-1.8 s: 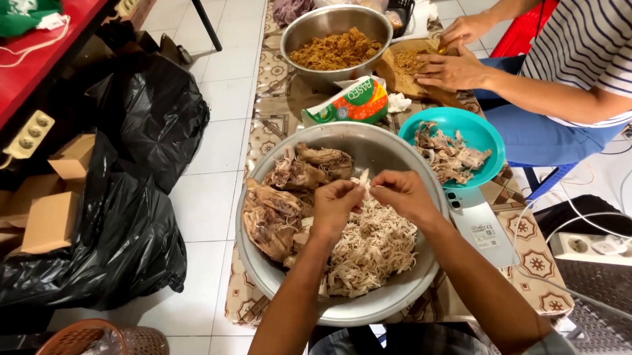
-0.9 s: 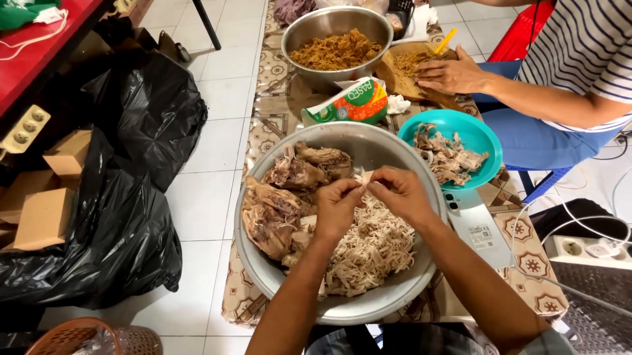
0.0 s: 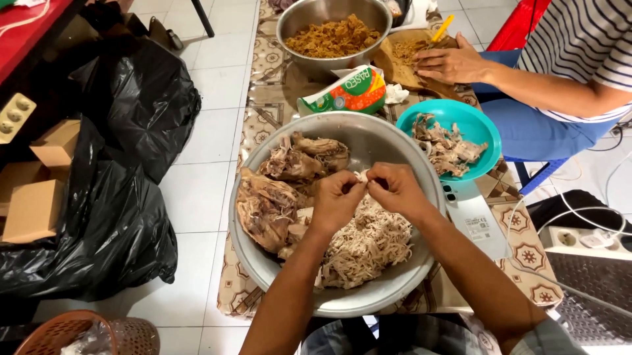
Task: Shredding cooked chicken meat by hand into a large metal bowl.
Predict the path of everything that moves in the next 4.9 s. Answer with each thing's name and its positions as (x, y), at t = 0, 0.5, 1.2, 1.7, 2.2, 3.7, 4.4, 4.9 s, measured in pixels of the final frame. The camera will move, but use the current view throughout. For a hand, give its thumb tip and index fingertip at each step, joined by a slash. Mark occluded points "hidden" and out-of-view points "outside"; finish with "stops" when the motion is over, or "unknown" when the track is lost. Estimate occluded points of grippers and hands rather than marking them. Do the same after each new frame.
left hand: (363, 184)/(364, 185) (351, 175)/(354, 176) (357, 178)/(358, 180) (346, 177)/(350, 179) (363, 178)/(364, 179) (340, 178)/(345, 178) (325, 165)/(333, 177) (366, 188)/(360, 173)
right hand: (369, 183)/(364, 183) (374, 175)/(369, 175) (368, 179)/(364, 178) (383, 169)/(381, 169) (368, 177)/(365, 177) (352, 195)/(353, 188) (392, 186)/(380, 171) (369, 179)/(362, 164)

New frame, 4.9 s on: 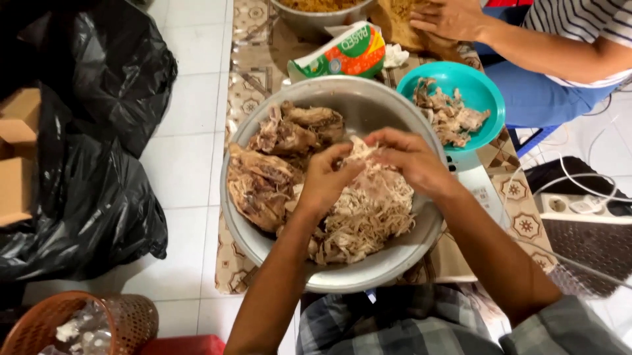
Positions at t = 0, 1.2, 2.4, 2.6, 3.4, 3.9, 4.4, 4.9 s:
strip of white chicken meat: (359, 151) (368, 165) (361, 118) (366, 135) (372, 147) (367, 145) (366, 141) (349, 139)
left hand: (367, 163)/(360, 147) (364, 154)/(361, 153) (366, 129)/(368, 125) (362, 147)/(369, 124) (354, 148)/(357, 143) (361, 152)/(364, 150) (369, 153)/(368, 153) (347, 140)/(347, 141)
right hand: (372, 154)/(363, 138) (378, 181)/(377, 171) (376, 141)/(372, 145) (374, 135)/(371, 143) (377, 148)/(380, 150) (371, 146)/(368, 143) (370, 149)/(370, 150) (391, 140)/(391, 141)

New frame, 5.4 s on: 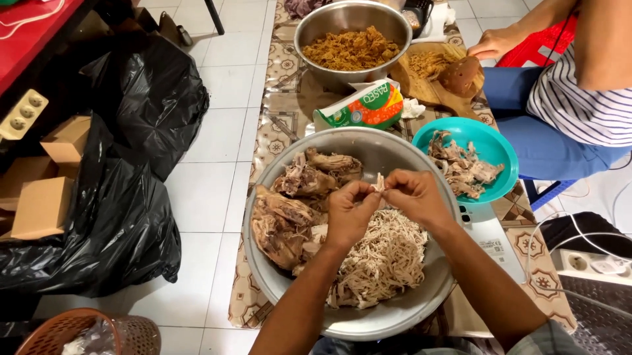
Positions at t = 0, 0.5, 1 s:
strip of white chicken meat: (379, 184) (349, 180) (378, 184)
left hand: (382, 195)/(380, 194) (351, 179)/(353, 177) (378, 196)/(378, 197)
right hand: (387, 195)/(384, 195) (398, 185)/(402, 187) (380, 196)/(382, 197)

